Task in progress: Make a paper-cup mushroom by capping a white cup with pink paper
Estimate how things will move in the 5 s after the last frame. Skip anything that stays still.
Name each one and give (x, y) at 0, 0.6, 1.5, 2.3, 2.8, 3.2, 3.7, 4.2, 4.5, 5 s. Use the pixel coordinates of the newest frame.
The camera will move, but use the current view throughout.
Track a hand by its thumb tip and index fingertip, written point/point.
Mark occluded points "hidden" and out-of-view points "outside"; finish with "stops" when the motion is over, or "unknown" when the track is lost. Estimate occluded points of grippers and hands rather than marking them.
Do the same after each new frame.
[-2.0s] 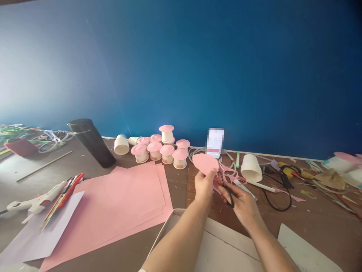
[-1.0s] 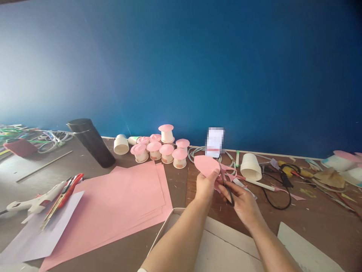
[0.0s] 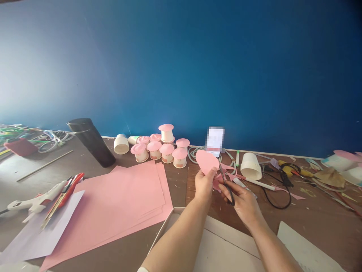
round pink paper cutout: (207, 161) (207, 159) (210, 159) (233, 174) (220, 169) (212, 162) stops
black-handled scissors: (225, 184) (224, 183) (232, 180) (252, 178) (238, 178) (229, 181) stops
left hand: (216, 167)/(216, 169) (213, 166)/(212, 167) (216, 167)/(213, 170) (233, 183)/(230, 183) (224, 172)/(219, 169) (215, 166)/(211, 167) (216, 166)/(212, 169) (216, 167)/(212, 169) (215, 167)/(212, 170) (211, 163)/(208, 165)
right hand: (219, 187)/(217, 181) (218, 187)/(217, 182) (226, 181)/(225, 177) (239, 178)/(243, 173) (230, 178)/(229, 175) (224, 181)/(219, 177) (223, 181)/(220, 177) (223, 181)/(220, 177) (223, 181)/(221, 177) (220, 182)/(219, 179)

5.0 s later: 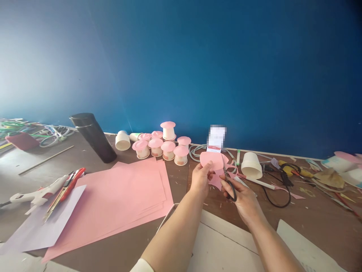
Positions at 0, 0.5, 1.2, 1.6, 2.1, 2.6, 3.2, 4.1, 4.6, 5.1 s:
left hand: (212, 161)/(209, 163) (215, 165)/(212, 169) (217, 166)/(213, 168) (217, 166)/(212, 167) (216, 165)/(212, 168) (215, 164)/(212, 166) (220, 167)/(217, 170) (221, 167)/(218, 172) (220, 167)/(217, 171) (219, 166)/(217, 169)

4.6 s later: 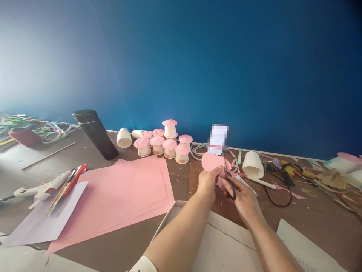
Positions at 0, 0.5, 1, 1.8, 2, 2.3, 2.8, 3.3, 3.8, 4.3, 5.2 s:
round pink paper cutout: (214, 162) (213, 160) (212, 158) (211, 157) (210, 158) (208, 159) (208, 159) (226, 171) (211, 165) stops
black-handled scissors: (227, 178) (227, 178) (227, 178) (226, 178) (226, 179) (224, 180) (230, 178) (243, 175) (223, 180) stops
left hand: (222, 166)/(219, 170) (221, 165)/(219, 168) (220, 163)/(217, 167) (218, 162)/(215, 165) (216, 161)/(214, 164) (214, 160)/(211, 164) (214, 162)/(211, 164) (233, 176)/(230, 174) (216, 163)/(213, 160) (214, 163)/(211, 162) (217, 165)/(214, 162)
right hand: (222, 179)/(219, 177) (223, 179)/(220, 176) (222, 180)/(220, 176) (222, 180)/(219, 176) (221, 180)/(219, 177) (219, 183)/(217, 178) (225, 179)/(223, 176) (233, 176)/(234, 170) (221, 182)/(215, 179) (223, 182)/(217, 176) (221, 182)/(216, 177)

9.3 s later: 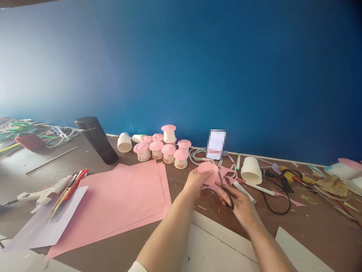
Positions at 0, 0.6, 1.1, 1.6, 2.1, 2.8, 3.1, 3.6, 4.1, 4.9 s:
round pink paper cutout: (208, 172) (208, 171) (208, 170) (208, 169) (207, 168) (205, 166) (204, 165) (207, 165) (210, 167) (213, 169)
right hand: (218, 189)/(215, 184) (219, 189)/(216, 184) (219, 189)/(216, 184) (219, 189)/(216, 184) (218, 188)/(216, 184) (218, 190)/(216, 184) (224, 185)/(222, 181) (223, 185)/(221, 181) stops

